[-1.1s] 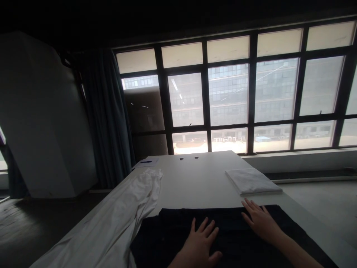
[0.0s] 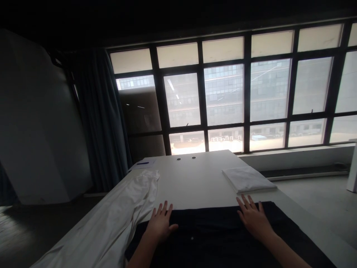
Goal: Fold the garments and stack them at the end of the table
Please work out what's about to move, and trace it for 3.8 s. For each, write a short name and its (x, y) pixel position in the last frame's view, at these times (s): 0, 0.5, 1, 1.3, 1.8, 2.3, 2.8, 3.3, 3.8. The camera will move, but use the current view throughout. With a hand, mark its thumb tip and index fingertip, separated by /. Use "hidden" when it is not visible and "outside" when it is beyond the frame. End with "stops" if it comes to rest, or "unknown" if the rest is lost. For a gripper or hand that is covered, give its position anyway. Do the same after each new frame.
dark navy shirt: (215, 237) (215, 237) (215, 237) (227, 238) (238, 239) (237, 238) (241, 235) (234, 236) (233, 234)
left hand: (178, 225)/(172, 205) (222, 262)/(215, 228) unknown
right hand: (237, 212)/(236, 199) (225, 237)/(219, 218) (289, 215)/(290, 203) (252, 232)/(245, 213) (252, 234)/(246, 214) (245, 241)/(240, 215) (236, 267)/(225, 232) outside/(225, 233) (199, 249)/(195, 218)

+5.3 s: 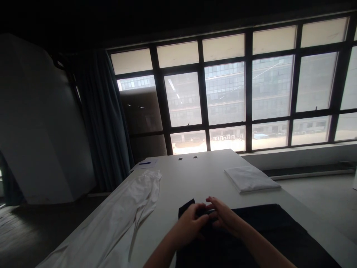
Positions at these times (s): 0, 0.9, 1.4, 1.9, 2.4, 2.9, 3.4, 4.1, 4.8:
left hand: (209, 218)/(206, 205) (183, 209)/(185, 209) (187, 210)/(188, 216) (192, 212)/(193, 209) (202, 226)/(201, 210) (199, 231)/(200, 219) outside outside/(204, 255) (190, 266)/(192, 228)
right hand: (211, 197)/(205, 202) (194, 209)/(193, 206) (205, 214)/(206, 213) (208, 210)/(207, 211) (221, 209)/(220, 211) (209, 258)/(207, 256) (227, 264)/(215, 261) outside/(209, 263) outside/(199, 242)

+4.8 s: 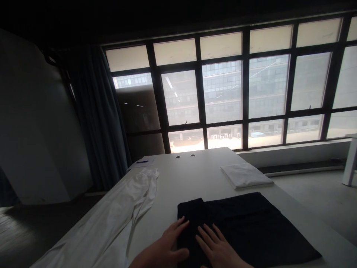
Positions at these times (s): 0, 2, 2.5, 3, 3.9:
left hand: (186, 258)/(188, 223) (178, 204)/(177, 209) (179, 202)/(179, 205) (192, 219)/(193, 205) (199, 218)/(200, 205)
right hand: (203, 267)/(195, 236) outside unknown

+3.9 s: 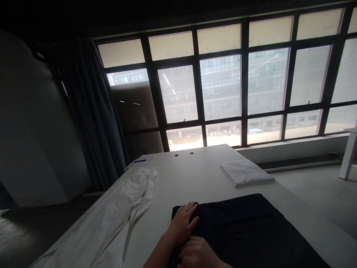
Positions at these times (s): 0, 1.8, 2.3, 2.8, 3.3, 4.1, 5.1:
dark navy shirt: (237, 231) (219, 223) (220, 223) (219, 223) (220, 223) (219, 223) (220, 226)
left hand: (199, 219)/(200, 205) (203, 236)/(195, 208) stops
right hand: (176, 267)/(186, 266) (244, 194)/(249, 195) (246, 202)/(244, 189) (245, 197)/(243, 193) (253, 207)/(242, 196) (250, 207)/(242, 196) (248, 193)/(238, 181)

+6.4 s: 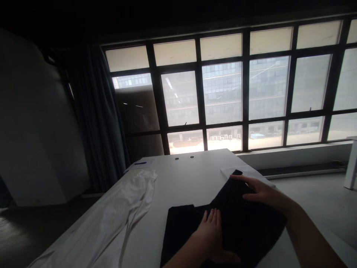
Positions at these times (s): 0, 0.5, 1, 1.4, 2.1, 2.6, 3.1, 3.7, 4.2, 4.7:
dark navy shirt: (226, 229) (225, 229) (196, 232) (198, 232) (198, 237) stops
left hand: (241, 267)/(221, 209) (218, 247)/(207, 209) (178, 208)/(178, 214) (172, 199)/(176, 214) (176, 206)/(174, 212) stops
right hand: (244, 196)/(231, 176) (240, 200)/(227, 179) (196, 239)/(187, 208) (186, 250)/(176, 220) (212, 198)/(213, 201) (213, 203)/(214, 205) (204, 207)/(203, 204) outside/(166, 241) outside outside

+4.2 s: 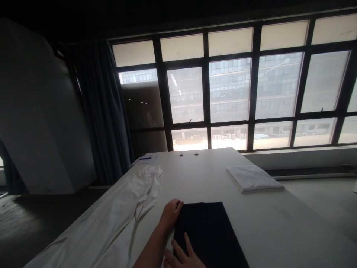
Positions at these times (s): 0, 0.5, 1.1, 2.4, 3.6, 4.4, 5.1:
dark navy shirt: (206, 234) (206, 235) (206, 235) (194, 221) (199, 206) (197, 204) (195, 201)
left hand: (182, 201)/(182, 208) (182, 204)/(182, 207) (182, 203)/(182, 208) (194, 207)/(190, 195) (198, 237)/(201, 222) (190, 233)/(192, 219) (179, 222)/(184, 213)
right hand: outside/(160, 266) outside (193, 216)/(198, 200) (199, 213)/(199, 202) (206, 212)/(204, 211) (201, 224)/(199, 225) (217, 202)/(213, 202)

